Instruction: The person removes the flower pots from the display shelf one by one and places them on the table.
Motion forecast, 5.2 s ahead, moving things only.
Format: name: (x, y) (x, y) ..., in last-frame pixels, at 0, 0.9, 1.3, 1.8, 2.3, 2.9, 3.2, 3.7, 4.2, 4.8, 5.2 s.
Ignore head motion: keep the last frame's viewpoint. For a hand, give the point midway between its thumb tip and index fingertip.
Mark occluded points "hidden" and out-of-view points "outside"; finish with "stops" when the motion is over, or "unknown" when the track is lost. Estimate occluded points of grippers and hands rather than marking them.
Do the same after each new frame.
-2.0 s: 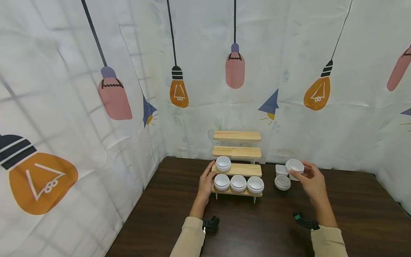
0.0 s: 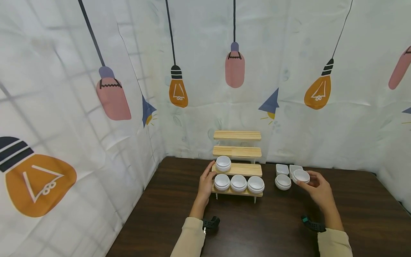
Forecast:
round white flower pot: (301, 177) (300, 183) stops
right hand: (298, 178) (297, 185) (297, 186) (297, 186) (297, 186) (297, 186) (299, 184) (297, 172) (279, 167) (247, 171) (233, 167)

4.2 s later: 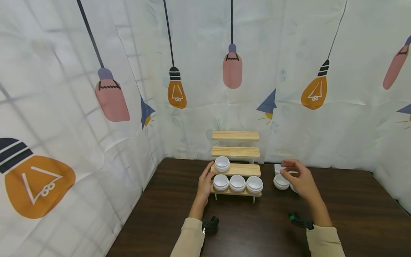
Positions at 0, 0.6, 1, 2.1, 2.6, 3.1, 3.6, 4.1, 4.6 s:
round white flower pot: (222, 164) (222, 164) (222, 164) (222, 164) (222, 164) (222, 164) (226, 164) (236, 165) (250, 171)
right hand: (277, 166) (245, 171) (232, 167) (216, 164) (216, 164) (217, 164) (221, 164) (230, 166) (245, 173)

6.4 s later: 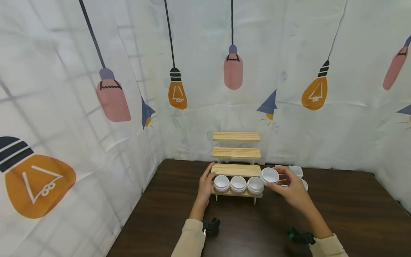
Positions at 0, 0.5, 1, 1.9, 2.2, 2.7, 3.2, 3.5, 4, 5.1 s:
round white flower pot: (270, 176) (277, 178) (284, 180) (288, 188) (288, 192) (288, 196) stops
right hand: (265, 178) (273, 179) (281, 181) (285, 190) (285, 193) (286, 198) stops

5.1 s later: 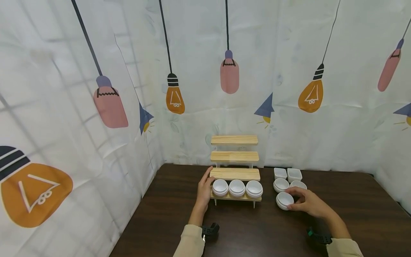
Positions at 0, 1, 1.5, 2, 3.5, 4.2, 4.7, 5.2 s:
right hand: (282, 202) (284, 199) (279, 190) (267, 188) (251, 190) stops

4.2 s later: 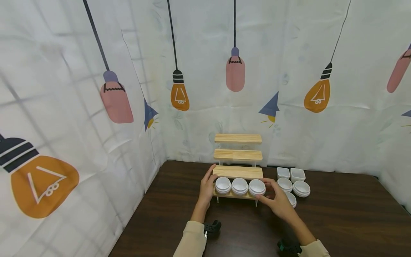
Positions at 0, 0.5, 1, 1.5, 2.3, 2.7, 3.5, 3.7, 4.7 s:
round white flower pot: (257, 188) (257, 188) (257, 189) (259, 190) (263, 187) (263, 187) (278, 179) (282, 181) (302, 192)
right hand: (253, 189) (253, 190) (253, 191) (255, 192) (259, 190) (260, 189) (275, 181) (280, 183) (300, 196)

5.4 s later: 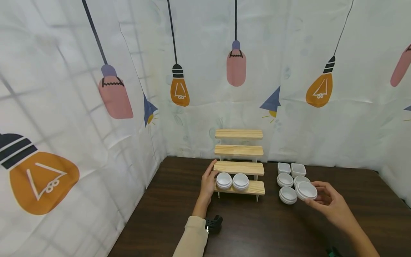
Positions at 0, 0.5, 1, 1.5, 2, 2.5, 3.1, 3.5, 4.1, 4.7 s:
round white flower pot: (306, 191) (307, 194) (307, 197) (308, 199) (309, 201) (309, 202) (303, 198) stops
right hand: (305, 195) (306, 197) (307, 200) (308, 202) (308, 203) (308, 204) (309, 203) (305, 202) (304, 197) (284, 196)

